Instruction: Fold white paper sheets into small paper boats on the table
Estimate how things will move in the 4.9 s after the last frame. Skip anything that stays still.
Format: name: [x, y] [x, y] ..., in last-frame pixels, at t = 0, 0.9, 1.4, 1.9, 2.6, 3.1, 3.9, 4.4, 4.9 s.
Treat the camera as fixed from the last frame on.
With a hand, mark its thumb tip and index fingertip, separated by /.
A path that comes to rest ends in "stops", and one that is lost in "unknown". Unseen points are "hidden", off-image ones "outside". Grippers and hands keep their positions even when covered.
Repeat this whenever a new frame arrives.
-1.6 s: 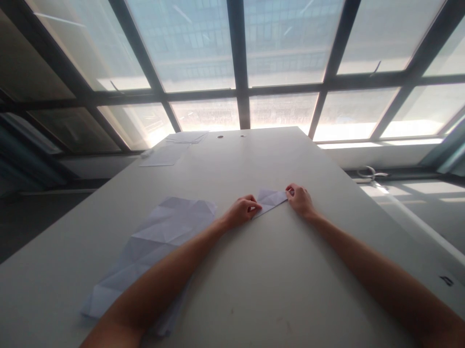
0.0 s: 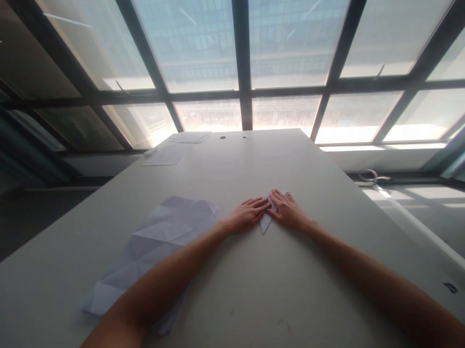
right hand: [269, 209]/[270, 193] [274, 204]/[276, 190] [275, 205]/[276, 191] [271, 207]/[269, 194] [278, 199]/[280, 189] [273, 206]/[272, 193] [274, 204]/[275, 191] [276, 203]/[275, 192] [274, 205]/[273, 195]

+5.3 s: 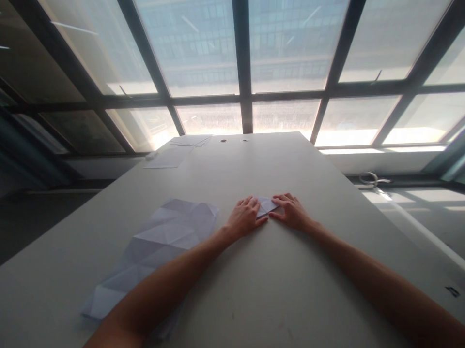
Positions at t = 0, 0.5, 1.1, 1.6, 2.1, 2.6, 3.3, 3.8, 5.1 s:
left hand: [268, 218]/[263, 205] [256, 209]/[261, 201] [256, 203]/[260, 190] [258, 207]/[264, 194] [256, 208]/[264, 202] [267, 217]/[265, 200] [269, 220]/[267, 200] [269, 221]/[268, 202] [265, 216]/[266, 200]
right hand: [271, 213]/[271, 201] [274, 210]/[270, 203] [277, 201]/[279, 186] [278, 202]/[271, 197] [273, 216]/[262, 203] [271, 216]/[265, 200] [270, 218]/[263, 200] [275, 207]/[273, 193] unknown

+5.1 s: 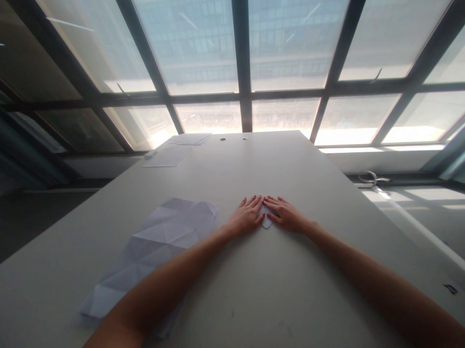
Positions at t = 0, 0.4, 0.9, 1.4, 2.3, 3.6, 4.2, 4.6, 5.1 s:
left hand: [265, 215]/[265, 198] [263, 213]/[264, 198] [261, 212]/[265, 198] [260, 210]/[264, 197] [258, 209]/[266, 200] [261, 206]/[266, 207] [252, 202]/[257, 194] [263, 214]/[266, 198] [265, 217]/[260, 198]

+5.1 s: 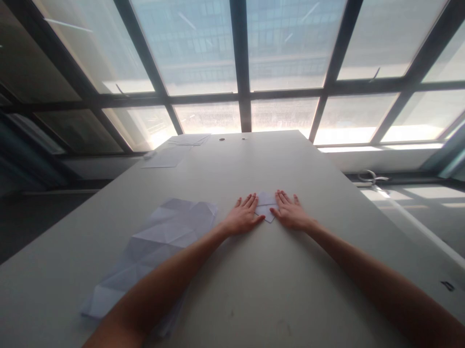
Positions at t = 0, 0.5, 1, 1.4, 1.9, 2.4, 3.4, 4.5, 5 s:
left hand: [265, 216]/[259, 197] [264, 213]/[260, 196] [265, 216]/[262, 197] [261, 205]/[262, 203] [262, 217]/[263, 199] [267, 218]/[267, 199] [268, 223]/[274, 208] [260, 210]/[264, 198] [259, 209]/[263, 199]
right hand: [271, 208]/[275, 194] [272, 209]/[269, 194] [269, 218]/[267, 195] [273, 202]/[267, 202] [275, 211]/[264, 201] [265, 212]/[264, 198] [285, 199]/[282, 189] [267, 212]/[261, 200] [265, 212]/[264, 198]

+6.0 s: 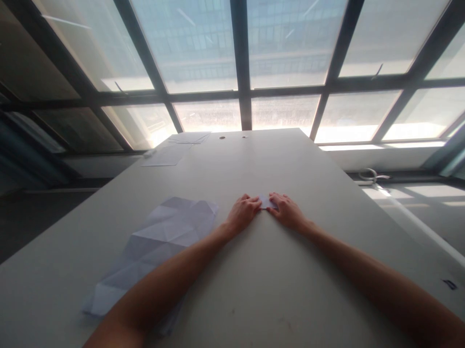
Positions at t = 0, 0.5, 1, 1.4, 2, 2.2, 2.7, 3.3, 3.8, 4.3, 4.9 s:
left hand: [261, 209]/[262, 209] [262, 209]/[266, 200] [263, 209]/[260, 197] [265, 212]/[265, 198] [263, 210]/[266, 200] [262, 209]/[266, 200] [264, 209]/[267, 205] [262, 210]/[268, 210] [265, 214]/[271, 204] [263, 212]/[273, 202] [264, 210]/[263, 198]
right hand: [269, 208]/[267, 197] [269, 209]/[261, 201] [265, 213]/[261, 217] [263, 212]/[259, 198] [265, 210]/[262, 202] [265, 213]/[260, 210] [270, 208]/[263, 207] [265, 211]/[265, 198] [265, 209]/[271, 195] [261, 219]/[267, 196] [265, 212]/[265, 200]

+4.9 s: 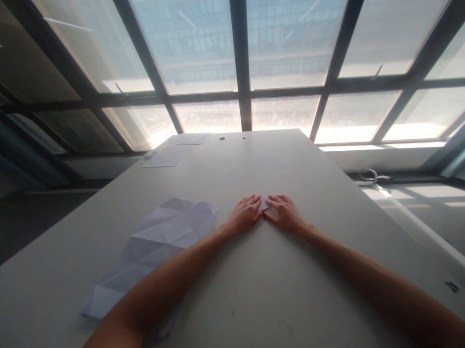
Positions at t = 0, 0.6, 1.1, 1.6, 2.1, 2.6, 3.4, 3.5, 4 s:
left hand: [264, 211]/[263, 199] [259, 207]/[255, 201] [262, 209]/[256, 207] [257, 208]/[259, 207] [263, 208]/[265, 206] [258, 204]/[266, 199] [263, 203]/[264, 197] stops
right hand: [265, 213]/[265, 201] [268, 212]/[264, 205] [267, 210]/[266, 205] [271, 207]/[269, 202] [277, 203]/[271, 195] [273, 203]/[264, 201] [270, 211]/[259, 199] [268, 213]/[259, 201] [265, 211]/[264, 192]

